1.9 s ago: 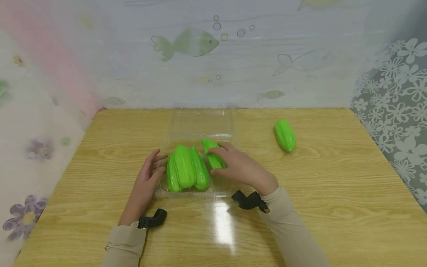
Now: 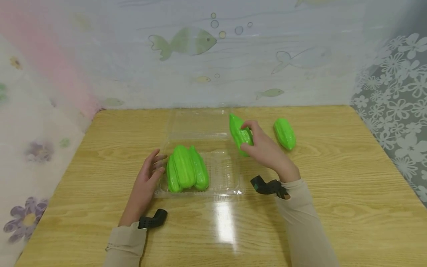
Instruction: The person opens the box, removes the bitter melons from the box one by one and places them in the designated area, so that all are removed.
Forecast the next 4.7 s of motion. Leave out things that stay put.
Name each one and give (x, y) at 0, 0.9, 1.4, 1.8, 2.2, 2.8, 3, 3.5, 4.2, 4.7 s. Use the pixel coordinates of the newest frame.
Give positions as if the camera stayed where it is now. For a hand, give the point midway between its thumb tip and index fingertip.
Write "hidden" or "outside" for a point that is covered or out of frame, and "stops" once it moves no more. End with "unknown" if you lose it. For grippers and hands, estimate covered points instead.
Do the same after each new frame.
green bitter melon: (241, 134) (252, 135) (258, 136) (260, 138) (260, 138) (268, 134) (269, 134) (272, 135) stops
right hand: (241, 137) (249, 127) (252, 130) (257, 132) (258, 135) (262, 133) (264, 133) (268, 132) (269, 124) (258, 122)

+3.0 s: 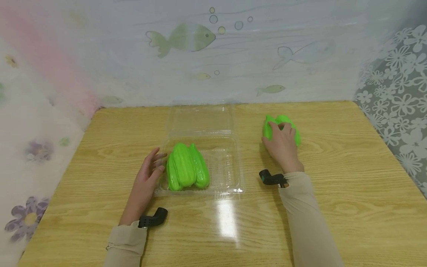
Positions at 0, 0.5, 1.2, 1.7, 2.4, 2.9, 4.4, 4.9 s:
right hand: (265, 129) (269, 128) (270, 120) (258, 118) (239, 120) (222, 127) (183, 157) (176, 166)

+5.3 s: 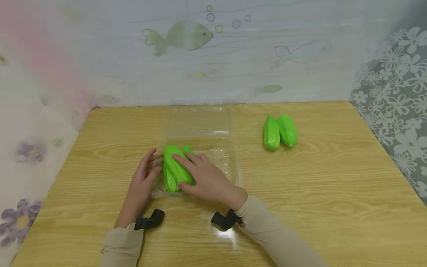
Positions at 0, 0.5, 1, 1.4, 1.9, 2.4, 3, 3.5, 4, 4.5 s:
green bitter melon: (179, 165) (178, 168) (176, 167) (181, 161) (196, 146) (207, 142) (220, 138) (233, 136) (251, 126) (268, 119)
right hand: (173, 169) (177, 172) (178, 170) (183, 160) (197, 147) (206, 135) (218, 129) (233, 126) (251, 118) (269, 113)

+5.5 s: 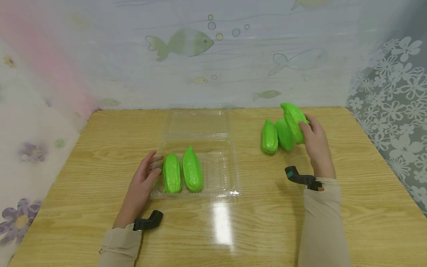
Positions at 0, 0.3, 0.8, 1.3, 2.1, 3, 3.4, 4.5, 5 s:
green bitter melon: (296, 123) (299, 124) (304, 127) (303, 132) (301, 137) (302, 141) stops
right hand: (300, 116) (305, 118) (310, 123) (311, 126) (308, 132) (309, 132) (314, 126) (268, 118) (237, 126)

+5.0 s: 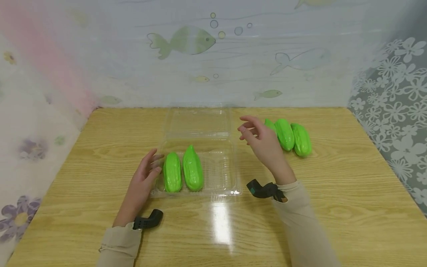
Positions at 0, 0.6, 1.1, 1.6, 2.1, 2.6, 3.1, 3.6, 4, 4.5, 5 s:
green bitter melon: (193, 169) (193, 169) (193, 169) (193, 169) (192, 170) (192, 171) (192, 166) (195, 162) (198, 159) (202, 155) (212, 147)
right hand: (238, 123) (212, 137) (199, 148) (195, 152) (190, 163) (185, 169) (185, 171) (187, 167) (189, 163) (194, 153) (205, 144)

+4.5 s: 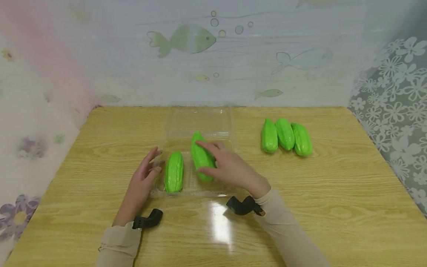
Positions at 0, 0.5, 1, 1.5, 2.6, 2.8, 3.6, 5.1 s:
green bitter melon: (203, 157) (214, 149) (231, 142) (252, 129) (290, 121) (297, 119) (315, 120) (318, 135)
right hand: (195, 156) (207, 147) (225, 137) (252, 125) (292, 115) (300, 114) (320, 119) (321, 135)

